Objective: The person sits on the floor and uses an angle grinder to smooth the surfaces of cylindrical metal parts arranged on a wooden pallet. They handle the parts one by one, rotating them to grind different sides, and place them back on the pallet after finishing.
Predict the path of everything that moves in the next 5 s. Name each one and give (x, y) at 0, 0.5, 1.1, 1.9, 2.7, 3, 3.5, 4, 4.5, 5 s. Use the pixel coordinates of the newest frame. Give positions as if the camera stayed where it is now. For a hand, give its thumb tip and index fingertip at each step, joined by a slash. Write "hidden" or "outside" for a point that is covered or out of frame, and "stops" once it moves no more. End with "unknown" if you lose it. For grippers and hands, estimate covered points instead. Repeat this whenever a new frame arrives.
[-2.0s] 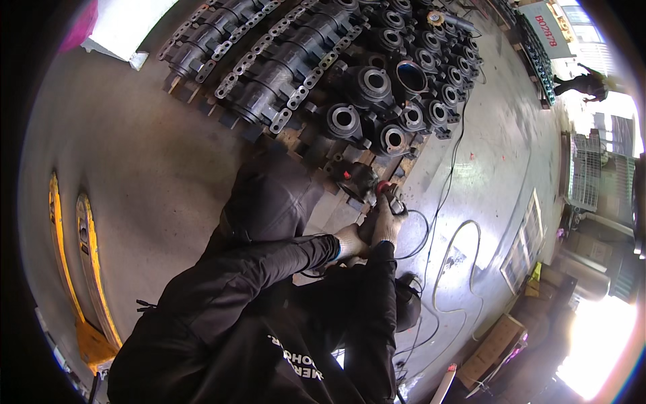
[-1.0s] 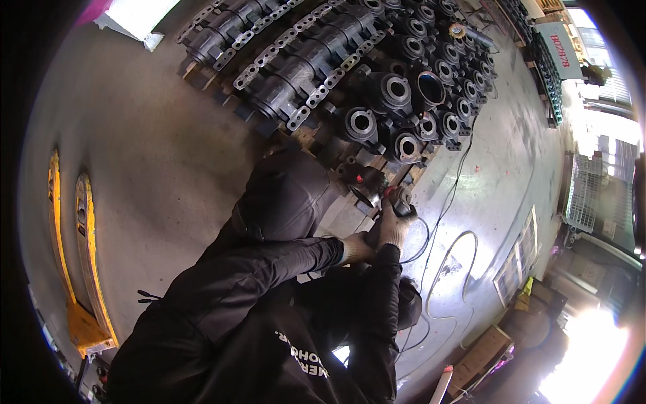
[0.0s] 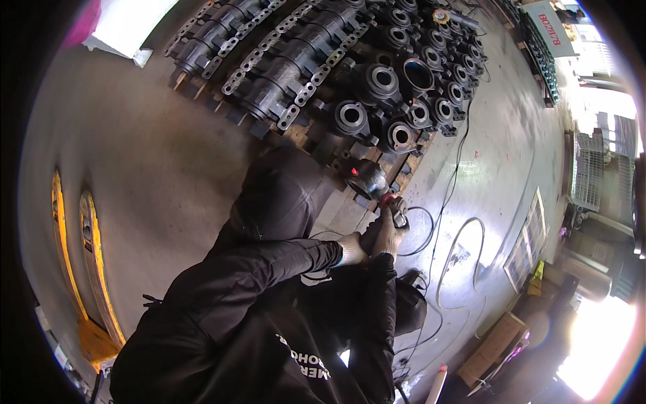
left hand: (368, 265)/(358, 243) (374, 253)/(358, 235) (382, 258)/(368, 245) (375, 257)/(369, 244) (375, 257)/(364, 238) (374, 255)/(365, 237) (379, 259)/(371, 242) (371, 270)/(368, 255) (377, 263)/(371, 250) (384, 256)/(381, 248)
right hand: (387, 206)/(401, 216) (381, 196)/(397, 197) (389, 198)/(406, 205) (383, 198)/(405, 205) (383, 200)/(400, 204) (384, 198)/(403, 203) (386, 200)/(410, 210) (388, 217)/(409, 228) (387, 210)/(410, 219) (389, 204)/(415, 212)

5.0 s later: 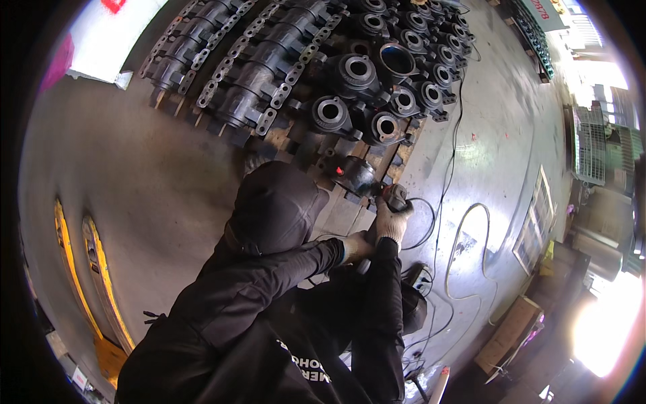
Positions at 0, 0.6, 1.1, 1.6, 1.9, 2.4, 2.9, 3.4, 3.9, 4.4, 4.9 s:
angle grinder with red wire cup brush: (387, 214) (388, 212) (389, 214) (385, 212) (386, 211) (390, 225) (384, 226) (415, 242) (374, 235) (369, 234) (369, 228)
left hand: (381, 252)/(378, 244) (382, 251)/(382, 244) (385, 253)/(381, 246) (385, 252)/(381, 245) (386, 254)/(384, 248) (380, 265)/(368, 250) (373, 269)/(363, 248) (386, 290)/(385, 259) (357, 279)/(351, 250) (352, 276)/(350, 251) (361, 274)/(358, 251)
right hand: (381, 199)/(410, 204) (380, 200)/(410, 203) (378, 201)/(408, 204) (377, 199)/(408, 201) (377, 199)/(408, 202) (384, 207)/(410, 216) (382, 213)/(408, 221) (412, 235)/(444, 234) (371, 231)/(398, 238) (368, 221)/(392, 228) (363, 219)/(393, 222)

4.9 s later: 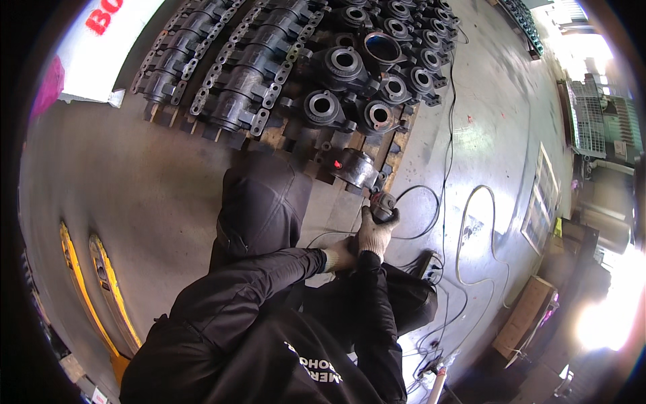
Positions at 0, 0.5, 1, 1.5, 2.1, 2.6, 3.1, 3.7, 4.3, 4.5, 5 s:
angle grinder with red wire cup brush: (373, 219) (372, 217) (374, 221) (373, 221) (367, 222) (360, 220) (361, 214) (356, 213) (348, 214) (346, 211) (366, 217)
left hand: (370, 266)/(364, 244) (370, 263)/(365, 245) (371, 268)/(369, 248) (364, 270)/(359, 244) (347, 257)/(338, 236) (339, 251)/(333, 227) (338, 247)/(332, 222) (334, 246)/(328, 221) (323, 245)/(320, 222) (323, 244)/(321, 220) (356, 255)/(354, 236)
right hand: (366, 210)/(397, 211) (364, 207)/(396, 206) (368, 211)/(398, 214) (370, 212)/(397, 216) (373, 212)/(383, 216) (369, 207)/(373, 212) (372, 203)/(372, 209) (367, 203)/(363, 204) (359, 204)/(362, 210) (360, 202)/(366, 210) (363, 204)/(392, 205)

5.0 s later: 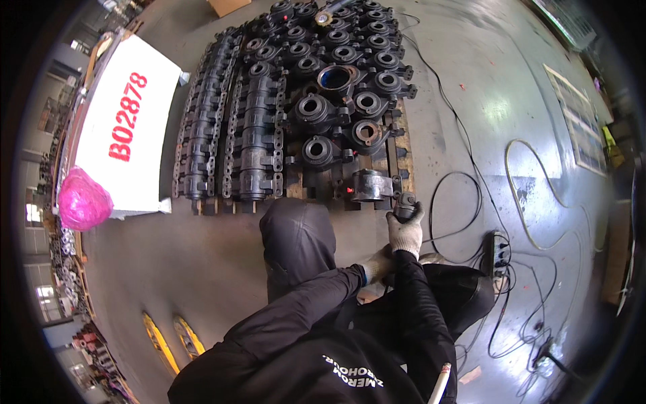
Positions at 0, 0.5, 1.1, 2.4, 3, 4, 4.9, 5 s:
angle grinder with red wire cup brush: (400, 224) (400, 221) (385, 225) (390, 231) (420, 224) (507, 257) (488, 232) (490, 232)
cylindrical metal housing with mounting flanges and red plug: (370, 187) (370, 187) (370, 187) (370, 187) (370, 187) (369, 185) (358, 184) (359, 185)
left hand: (405, 263)/(401, 247) (409, 260)/(406, 249) (396, 270)/(390, 257) (390, 273)/(372, 253) (405, 258)/(402, 235) (367, 197)/(367, 195) (353, 201)/(360, 164) (354, 199)/(360, 164)
right hand: (388, 214)/(418, 203) (390, 217)/(421, 204) (376, 220)/(403, 207) (389, 216)/(403, 217) (419, 210)/(446, 205) (539, 239)/(530, 232) (515, 209)/(505, 209) (515, 208)/(505, 208)

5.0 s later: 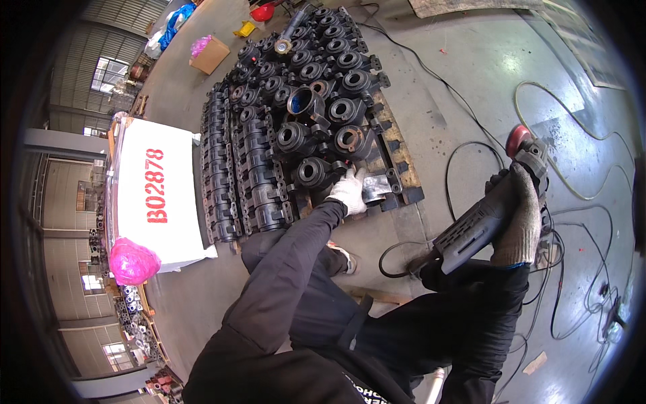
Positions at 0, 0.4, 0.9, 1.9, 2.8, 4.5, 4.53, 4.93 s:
cylindrical metal housing with mounting flanges and red plug: (371, 190) (370, 204) (368, 201) (371, 191) stops
left hand: (362, 207)/(359, 171) (362, 208)/(367, 181) (368, 201)/(374, 182) (377, 212)/(362, 169) (380, 212)/(355, 170) (369, 205)/(359, 167) (368, 204)/(360, 167) (372, 213)/(363, 173)
right hand: (515, 168)/(509, 171) (525, 164)/(517, 167) (522, 165)/(511, 171) (521, 172)/(515, 175) (503, 171)/(512, 173) (500, 170)/(509, 170) stops

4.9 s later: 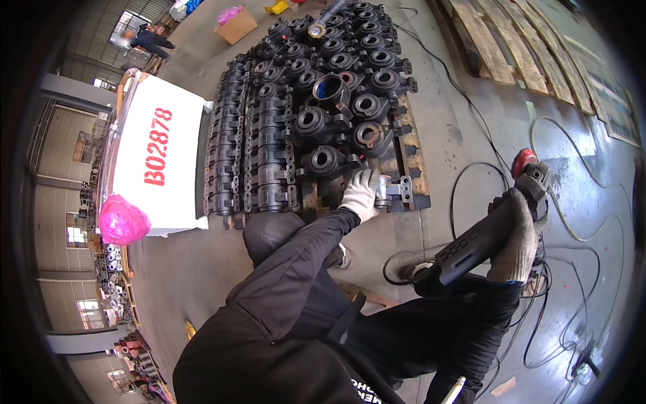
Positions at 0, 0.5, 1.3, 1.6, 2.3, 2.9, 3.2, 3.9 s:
angle grinder with red wire cup brush: (495, 228) (491, 228) (480, 219) (461, 217) (417, 229) stops
left hand: (376, 211)/(374, 170) (373, 209)/(373, 169) (387, 213)/(376, 171) (438, 282)/(440, 234) (418, 268)/(411, 261) (404, 275)/(408, 266) (409, 270)/(409, 262) (398, 280)/(408, 265)
right hand: (511, 192)/(524, 195) (512, 190)/(514, 193) (490, 186)/(514, 185) (460, 193)/(500, 179) (408, 213)/(439, 214) (406, 213)/(437, 214) (403, 211)/(434, 213) unknown

